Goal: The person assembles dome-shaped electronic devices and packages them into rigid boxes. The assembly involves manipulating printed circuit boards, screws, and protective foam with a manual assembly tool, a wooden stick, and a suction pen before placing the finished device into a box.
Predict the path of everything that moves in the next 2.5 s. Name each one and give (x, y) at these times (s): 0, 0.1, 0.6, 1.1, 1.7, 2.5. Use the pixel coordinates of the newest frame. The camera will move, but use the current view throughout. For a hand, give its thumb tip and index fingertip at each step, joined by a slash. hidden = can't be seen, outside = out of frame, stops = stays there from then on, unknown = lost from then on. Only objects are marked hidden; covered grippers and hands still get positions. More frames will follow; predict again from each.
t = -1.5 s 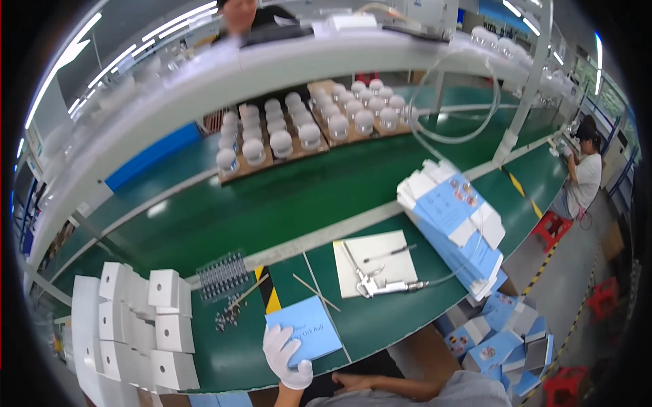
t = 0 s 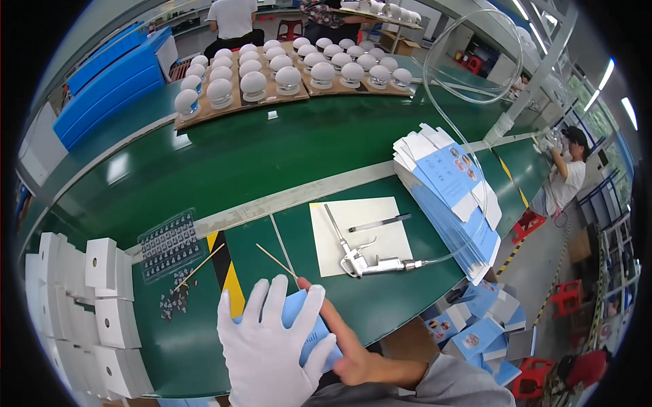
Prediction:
light blue Orb Ball product box: (295, 334) (297, 337) (287, 339) (287, 336) (302, 333) outside
left hand: (310, 341)/(306, 292) (285, 350)/(272, 313) (281, 350)/(228, 299) (294, 356)/(251, 309) (304, 383)/(276, 337) outside
right hand: (335, 356)/(314, 288) (371, 353)/(344, 291) (317, 356)/(305, 285) (312, 352)/(308, 276) (323, 360)/(329, 293) (225, 406)/(212, 399)

